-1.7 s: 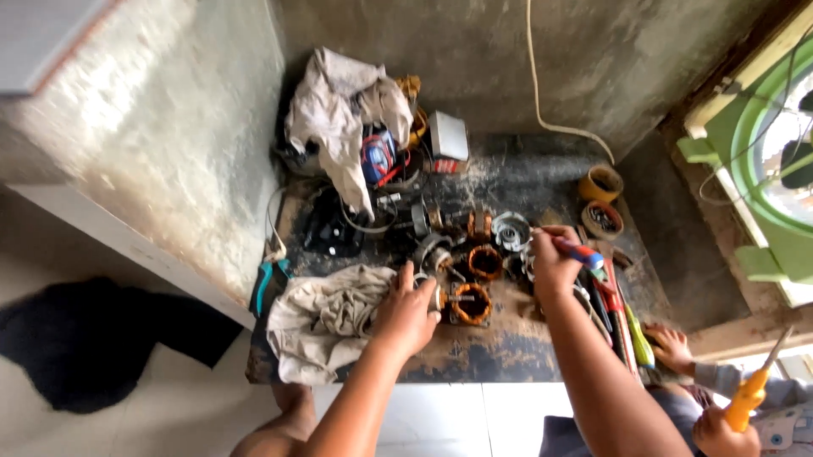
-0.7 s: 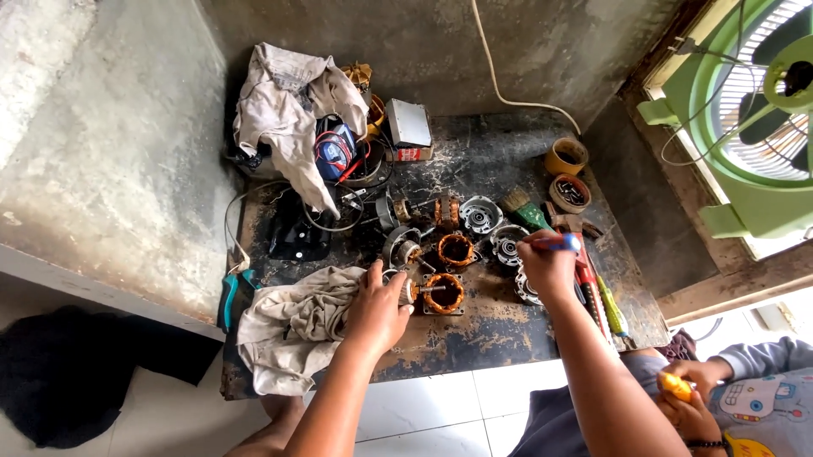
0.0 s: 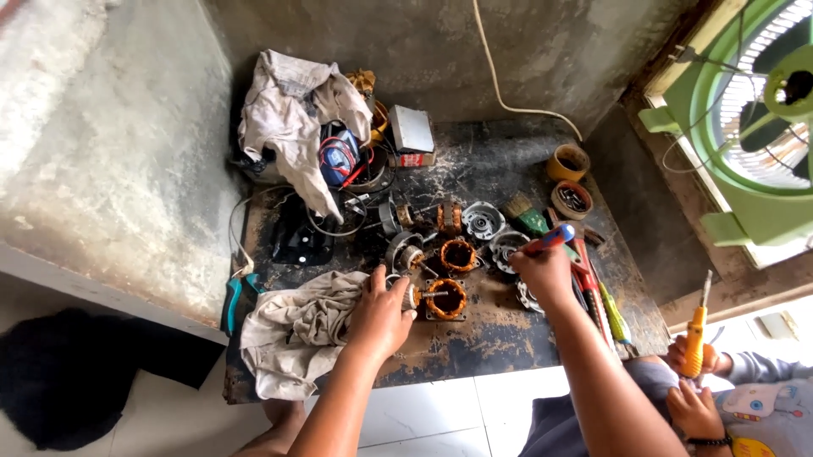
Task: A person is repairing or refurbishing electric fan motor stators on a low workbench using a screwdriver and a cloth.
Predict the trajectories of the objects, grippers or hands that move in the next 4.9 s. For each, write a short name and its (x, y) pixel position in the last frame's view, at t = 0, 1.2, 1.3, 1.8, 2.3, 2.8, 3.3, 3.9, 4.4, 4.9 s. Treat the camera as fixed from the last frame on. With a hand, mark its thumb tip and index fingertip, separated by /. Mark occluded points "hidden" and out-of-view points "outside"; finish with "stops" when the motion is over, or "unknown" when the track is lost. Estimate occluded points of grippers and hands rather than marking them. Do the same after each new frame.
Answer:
red and blue screwdriver: (544, 242) (467, 246) (466, 249) (466, 283) (451, 286) (473, 274) (525, 338) (517, 371) stops
left hand: (410, 313)/(404, 282) (408, 310)/(401, 284) (404, 309)/(401, 284) (399, 285)/(387, 257) (396, 272)/(383, 257) (404, 282)/(388, 247) (401, 295)/(391, 264) (410, 330)/(392, 266) (419, 316)/(365, 269) (407, 326)/(369, 279)
right hand: (513, 259)/(516, 256) (425, 246)/(425, 244) (426, 248)/(428, 246) (439, 256)/(435, 249) (428, 278)/(423, 266) (451, 259)/(445, 246) (483, 308)/(475, 301) (491, 352)/(488, 345) stops

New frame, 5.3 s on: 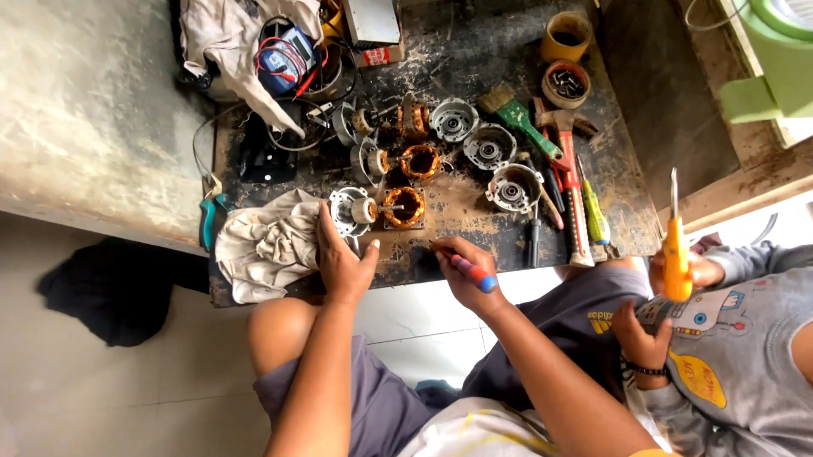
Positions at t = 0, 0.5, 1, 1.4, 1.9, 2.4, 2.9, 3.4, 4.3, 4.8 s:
red and blue screwdriver: (467, 269) (474, 261) (468, 255) (465, 264) (480, 252) (497, 252) (531, 239) (525, 262) (495, 263) (476, 265)
left hand: (376, 245)/(325, 203) (352, 226)/(322, 206) (353, 226)/(322, 204) (357, 227)/(323, 203) (359, 226)/(326, 202) (360, 227)/(327, 202) (362, 232)/(329, 208) (361, 231)/(328, 208) (356, 227)/(322, 204) (356, 222)/(325, 201)
right hand: (438, 257)/(432, 247) (436, 259)/(435, 255) (433, 258)/(432, 254) (433, 261)/(431, 255) (433, 237)/(436, 232) (457, 230)/(461, 223) (502, 222)/(503, 222) (506, 223)/(506, 216) (474, 235)/(476, 228) (461, 247)/(458, 235)

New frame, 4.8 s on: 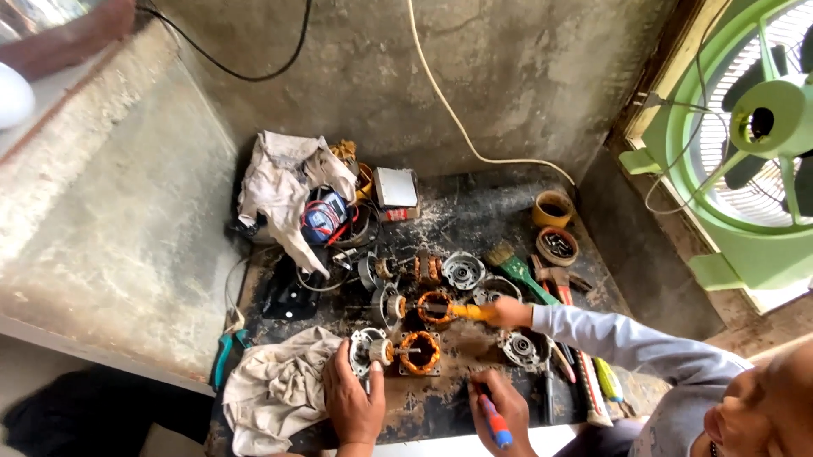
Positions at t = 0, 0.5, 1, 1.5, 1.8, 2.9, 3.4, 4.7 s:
red and blue screwdriver: (493, 418) (498, 433) (497, 425) (496, 424) (496, 421) (458, 382) stops
motor rotor with silver end cover: (372, 350) (381, 357) (384, 357) (385, 357) (386, 355) (389, 349) stops
left hand: (374, 365)/(346, 342) (367, 355)/(357, 355) (365, 348)/(362, 357) (365, 352)/(361, 347) (367, 351)/(362, 341) (391, 359)/(380, 329) stops
right hand: (476, 396)/(473, 383) (482, 401)/(478, 387) (482, 394)/(480, 384) (481, 395)/(479, 382) (482, 391)/(481, 378) (421, 367)/(418, 362) stops

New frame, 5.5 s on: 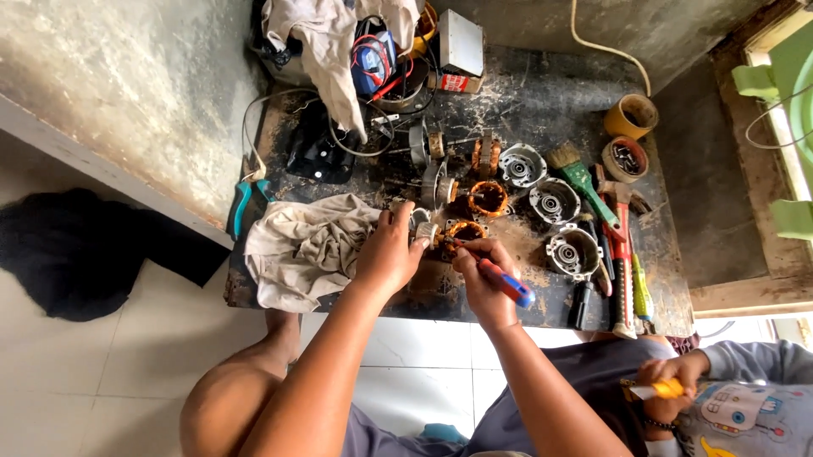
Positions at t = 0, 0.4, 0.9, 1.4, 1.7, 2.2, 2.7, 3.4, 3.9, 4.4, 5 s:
red and blue screwdriver: (500, 279) (502, 271) (498, 277) (501, 274) (503, 268) (494, 290) (496, 195) (509, 263) (503, 263) (493, 263) (475, 259)
motor rotor with silver end cover: (424, 230) (425, 230) (425, 228) (424, 227) (425, 228) (427, 234) (427, 236) (417, 225) (400, 222) stops
left hand: (423, 241)/(409, 208) (423, 242)/(410, 207) (424, 241)/(409, 206) (425, 241)/(410, 205) (425, 241)/(410, 204) (418, 249)/(405, 205) (412, 239)/(412, 205) (420, 261)/(406, 205) (363, 255)/(346, 225) (369, 252)/(345, 229) (367, 245)/(346, 228)
right hand: (460, 252)/(459, 246) (458, 252)/(460, 247) (459, 251)/(461, 246) (460, 247)/(463, 241) (456, 251)/(457, 245) (445, 243)/(439, 235) (469, 170)/(469, 168) (500, 232)/(506, 225) (506, 241)/(505, 226) (440, 268)/(431, 263) (396, 279)/(359, 271)

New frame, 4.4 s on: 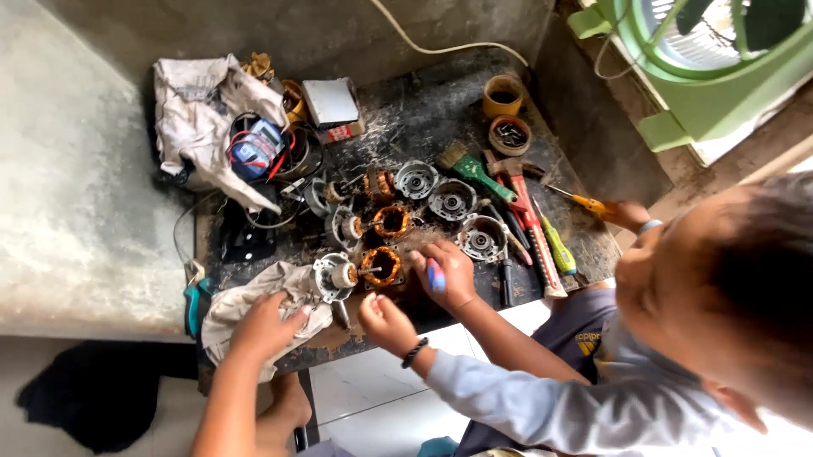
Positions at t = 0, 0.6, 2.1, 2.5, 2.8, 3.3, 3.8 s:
red and blue screwdriver: (433, 273) (442, 267) (460, 243) (440, 254) (430, 250) (399, 262) (229, 256)
left hand: (306, 312)/(284, 299) (300, 307)/(281, 299) (287, 306)/(268, 298) (287, 283)/(281, 265) (341, 285)/(336, 261) (383, 280)/(374, 258) (240, 276)/(217, 266)
right hand: (387, 296)/(379, 295) (376, 315)/(341, 321) (383, 308)/(356, 320) (410, 251)/(424, 265) (407, 255)/(424, 268) (403, 264)/(420, 275) (403, 261)/(403, 250)

